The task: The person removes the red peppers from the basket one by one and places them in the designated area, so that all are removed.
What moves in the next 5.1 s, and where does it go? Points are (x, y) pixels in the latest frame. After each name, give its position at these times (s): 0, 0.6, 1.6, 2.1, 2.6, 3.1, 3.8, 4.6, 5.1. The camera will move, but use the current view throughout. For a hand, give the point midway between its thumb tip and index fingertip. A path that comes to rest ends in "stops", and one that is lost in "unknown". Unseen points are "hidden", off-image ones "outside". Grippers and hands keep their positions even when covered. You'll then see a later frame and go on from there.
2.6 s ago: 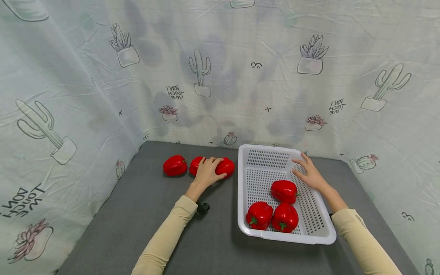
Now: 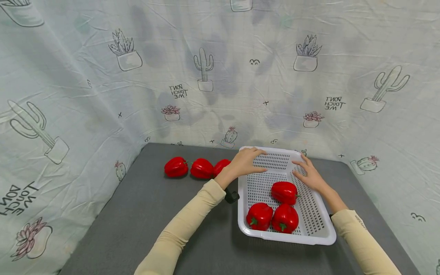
red bell pepper: (284, 192) (284, 192) (284, 192) (284, 192) (283, 193) (282, 188) (279, 182) (263, 173) (251, 167)
left hand: (266, 163) (279, 170) (291, 188) (292, 192) (290, 194) (290, 188) (284, 181) (266, 174) (255, 167)

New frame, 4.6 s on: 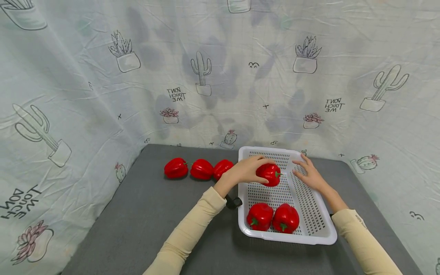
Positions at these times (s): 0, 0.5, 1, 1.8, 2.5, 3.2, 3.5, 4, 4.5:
red bell pepper: (268, 174) (256, 169) (245, 167) (222, 174) (201, 182) (183, 186) (180, 186) stops
left hand: (270, 175) (258, 169) (245, 167) (221, 173) (201, 180) (183, 185) (179, 184) (177, 183) (178, 180)

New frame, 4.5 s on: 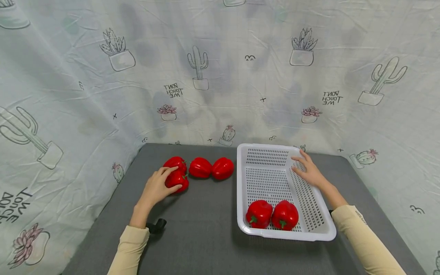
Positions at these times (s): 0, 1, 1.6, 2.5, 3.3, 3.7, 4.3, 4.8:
left hand: (176, 177) (208, 172) (234, 178) (264, 197) (270, 212) (268, 216) (266, 216) (269, 211)

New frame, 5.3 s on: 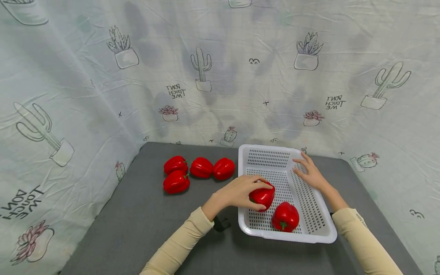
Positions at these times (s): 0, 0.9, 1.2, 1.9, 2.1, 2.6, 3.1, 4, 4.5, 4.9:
red bell pepper: (261, 196) (246, 175) (238, 173) (220, 178) (214, 180) (204, 182) (201, 182) stops
left hand: (267, 200) (249, 178) (240, 176) (222, 180) (217, 181) (208, 184) (205, 185) (205, 186) (212, 181) (224, 177)

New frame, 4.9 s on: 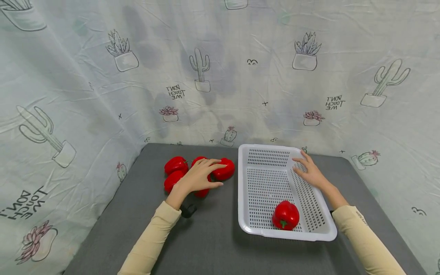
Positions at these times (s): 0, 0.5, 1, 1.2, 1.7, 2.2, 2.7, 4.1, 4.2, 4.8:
red bell pepper: (286, 215) (286, 215) (286, 215) (286, 215) (286, 215) (286, 215) (286, 215) (287, 210) (287, 209) (281, 198)
left hand: (221, 176) (239, 177) (259, 184) (265, 186) (278, 192) (291, 201) (296, 213) (294, 212) (294, 211) (285, 200)

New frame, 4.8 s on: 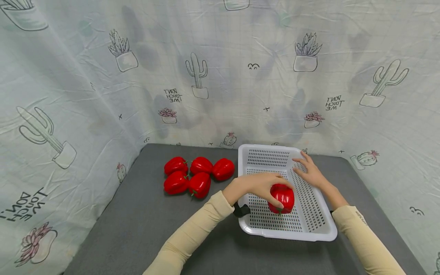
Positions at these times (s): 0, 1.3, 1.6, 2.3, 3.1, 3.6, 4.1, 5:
red bell pepper: (281, 199) (248, 176) (240, 176) (226, 177) (219, 184) (218, 187) stops
left hand: (285, 201) (249, 177) (241, 176) (227, 176) (221, 183) stops

